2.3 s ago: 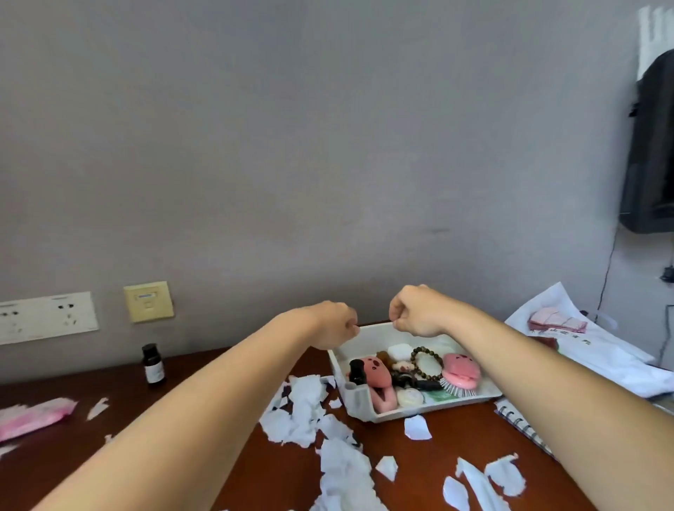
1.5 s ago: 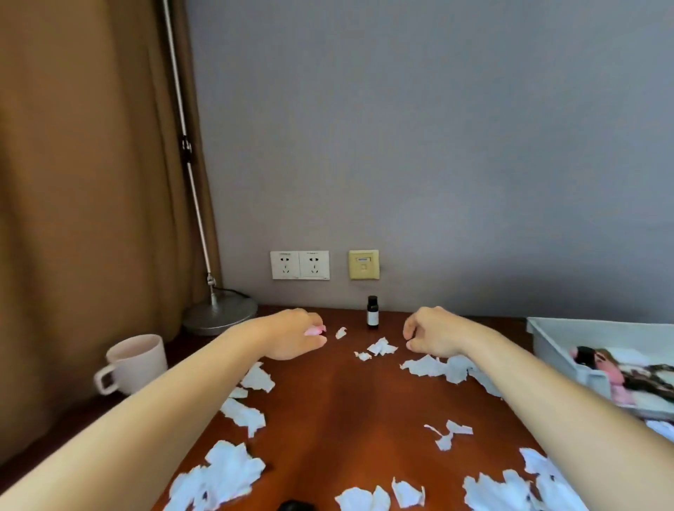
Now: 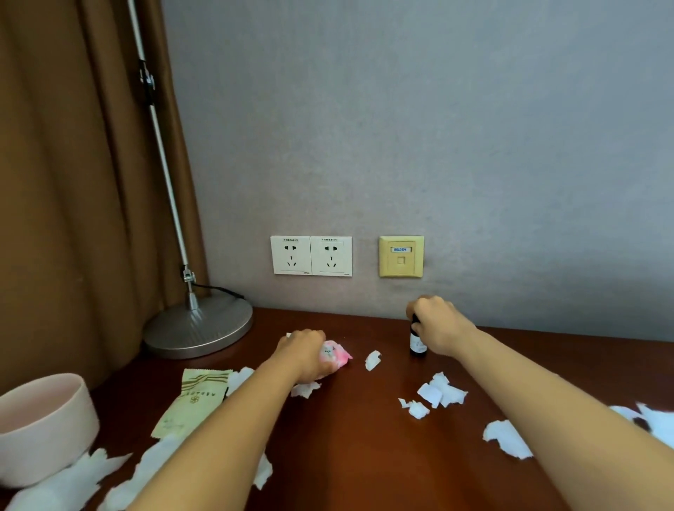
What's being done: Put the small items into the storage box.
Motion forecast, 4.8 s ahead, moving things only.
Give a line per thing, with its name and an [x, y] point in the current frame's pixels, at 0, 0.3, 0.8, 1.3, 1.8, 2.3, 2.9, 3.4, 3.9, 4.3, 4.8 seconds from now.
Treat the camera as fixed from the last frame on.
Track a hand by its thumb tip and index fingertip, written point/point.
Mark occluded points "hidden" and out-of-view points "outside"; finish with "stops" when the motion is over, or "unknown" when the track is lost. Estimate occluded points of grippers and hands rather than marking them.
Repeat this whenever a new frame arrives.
pink tissue packet: [333, 354] [337, 352] [444, 356] outside outside outside outside outside hidden hidden hidden
small dark bottle with white label: [418, 337] [425, 329] [565, 313] outside outside outside outside outside stops
left hand: [339, 362]/[322, 344] [337, 370]/[324, 346] [455, 333]/[433, 339] outside outside outside outside outside outside outside outside
right hand: [416, 321]/[416, 322] [429, 316]/[425, 315] [576, 289]/[552, 283] outside outside outside outside outside outside outside outside

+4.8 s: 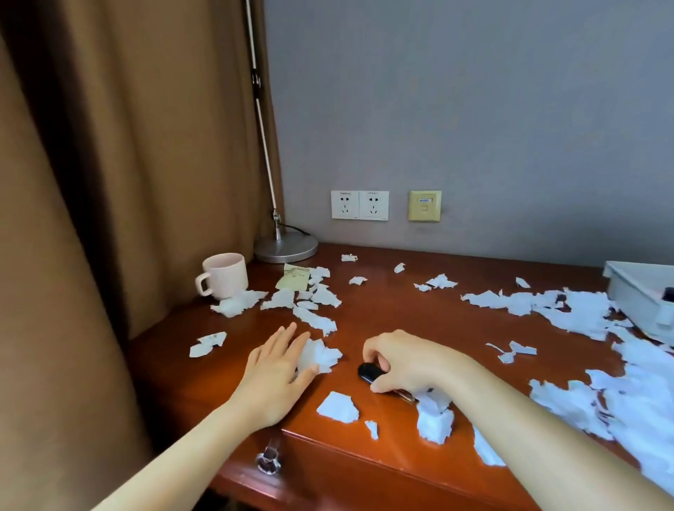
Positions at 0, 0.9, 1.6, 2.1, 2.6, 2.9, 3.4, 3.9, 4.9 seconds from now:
key with black head: [381, 379] [365, 296] [365, 292] [394, 265] [522, 234] [649, 235] outside outside hidden
pale green sachet: [294, 278] [297, 273] [301, 276] [337, 244] [458, 252] [551, 260] outside outside outside
left hand: [318, 358]/[311, 324] [306, 279]/[289, 261] [299, 275]/[288, 259] [340, 229]/[332, 225] [470, 228]/[469, 234] [562, 233]/[549, 239] outside outside outside
right hand: [368, 384]/[361, 364] [361, 303]/[366, 300] [359, 298]/[364, 301] [389, 262]/[392, 274] [516, 230]/[515, 230] [643, 233]/[641, 228] outside outside outside

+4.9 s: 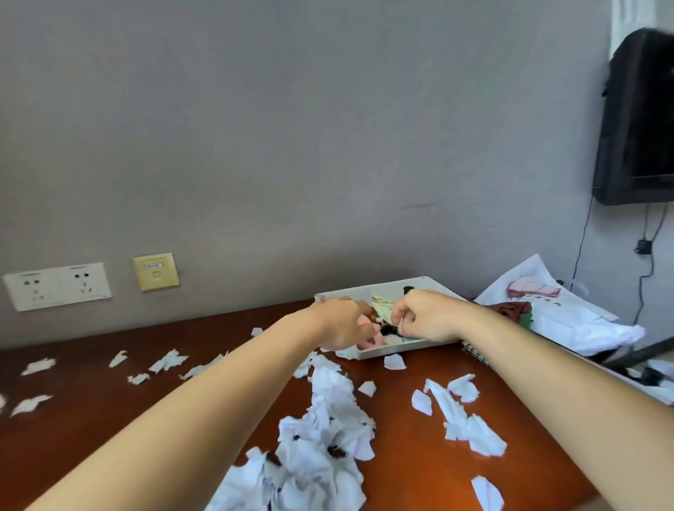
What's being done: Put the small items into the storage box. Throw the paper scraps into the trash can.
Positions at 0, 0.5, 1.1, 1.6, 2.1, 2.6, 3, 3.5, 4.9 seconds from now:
handful of white paper scraps: hidden [275, 462] [226, 459] [206, 423] [208, 423] [194, 427] [184, 428] [186, 424] outside
handful of white paper scraps: [321, 469] [321, 469] [289, 453] [262, 419] [267, 408] [281, 401] [282, 393] [281, 363] [376, 410]
left hand: [377, 322]/[367, 308] [294, 466]/[294, 415] [241, 495]/[234, 442] [207, 430]/[202, 401] [194, 421]/[195, 403] [184, 400]/[185, 394] [173, 397]/[178, 409] [180, 392]/[181, 433] [315, 448]/outside
right hand: [401, 325]/[391, 327] [330, 482]/[321, 452] [262, 488]/[266, 430] [238, 433]/[233, 395] [260, 411]/[248, 400] [266, 405]/[264, 394] [270, 406]/[269, 403] [270, 381]/[268, 371] [364, 419]/[393, 462]

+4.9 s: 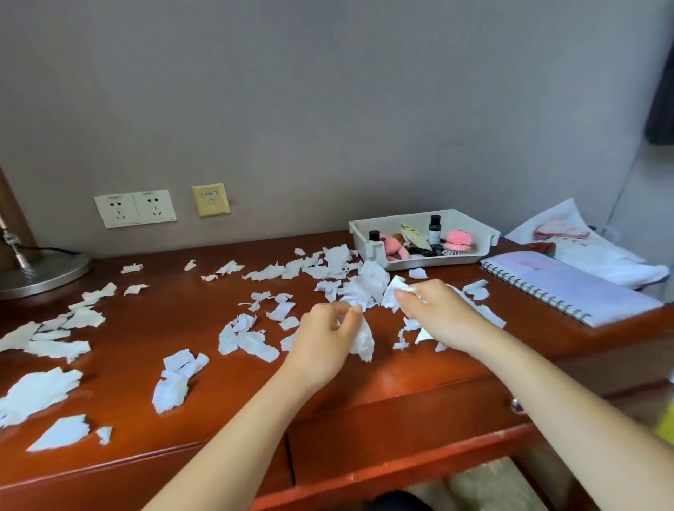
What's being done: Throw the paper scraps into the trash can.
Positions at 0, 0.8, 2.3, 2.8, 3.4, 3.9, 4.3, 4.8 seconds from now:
handful of white paper scraps: [358, 333] outside outside stops
handful of white paper scraps: [402, 298] outside hidden hidden hidden hidden hidden hidden
handful of white paper scraps: hidden hidden hidden [373, 290] [373, 290] [369, 275] stops
handful of white paper scraps: [479, 303] [479, 303] [479, 303] [479, 303] [463, 305] [408, 300] [391, 292] [398, 292]
left hand: [359, 298]/[343, 333] [626, 492]/outside outside [576, 402]/[575, 406] [399, 321]/[376, 290] [388, 296]/[365, 263] [371, 281]/[359, 275] [353, 277]/[360, 274]
right hand: [395, 287]/[416, 312] [670, 501]/outside outside [595, 397]/[587, 409] [449, 316]/[469, 282] [401, 295]/[398, 281] [385, 284]/[384, 281] [389, 280]/[390, 281]

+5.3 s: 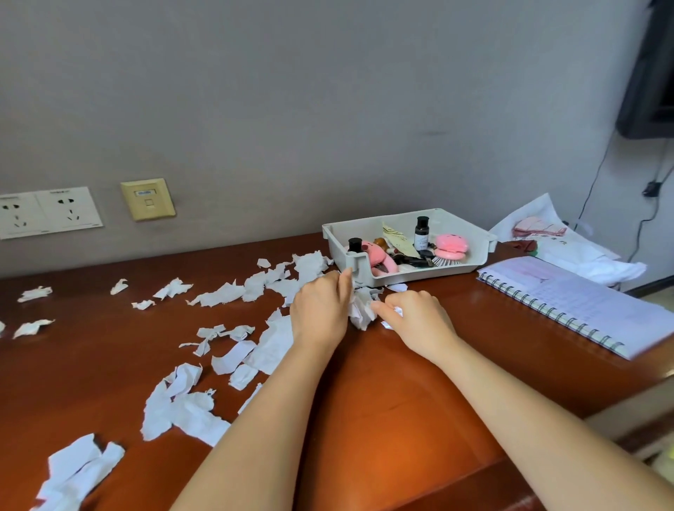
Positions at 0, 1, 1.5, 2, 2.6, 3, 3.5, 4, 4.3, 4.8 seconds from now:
handful of white paper scraps: [351, 297] [332, 323] [496, 427] outside outside outside outside hidden hidden hidden
handful of white paper scraps: [392, 317] [406, 342] [579, 414] outside outside outside hidden hidden hidden hidden
left hand: [348, 264]/[340, 295] [330, 275]/[327, 317] [522, 376]/[486, 429] outside outside outside outside outside [521, 394]/[515, 406] [286, 396]/[250, 342]
right hand: [374, 298]/[399, 326] [402, 319]/[410, 333] [537, 358]/[588, 425] outside outside outside outside outside [535, 378]/[531, 402] [334, 360]/[344, 314]

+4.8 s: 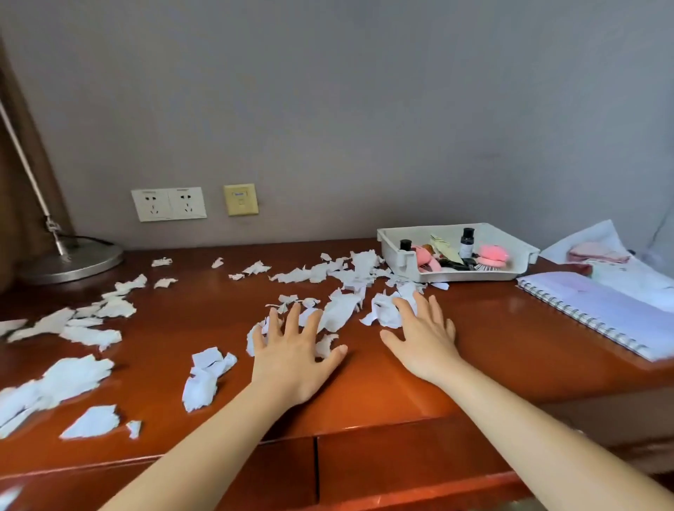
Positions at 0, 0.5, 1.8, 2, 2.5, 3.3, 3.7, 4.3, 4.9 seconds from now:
handful of white paper scraps: [276, 330] [262, 313] [304, 288] [297, 281] [308, 286] [479, 357] [669, 494] outside outside
handful of white paper scraps: [395, 306] [403, 293] [364, 289] [369, 288] [387, 274] [557, 360] outside outside outside
left hand: [346, 341]/[320, 304] [325, 295]/[305, 275] [303, 271]/[302, 283] [299, 266]/[298, 287] [300, 249]/[292, 275] [503, 297]/[479, 342] outside outside outside
right hand: [382, 326]/[392, 295] [398, 290]/[412, 278] [357, 273]/[362, 283] [362, 269]/[368, 283] [387, 256]/[394, 274] [545, 326]/[546, 358] outside outside outside

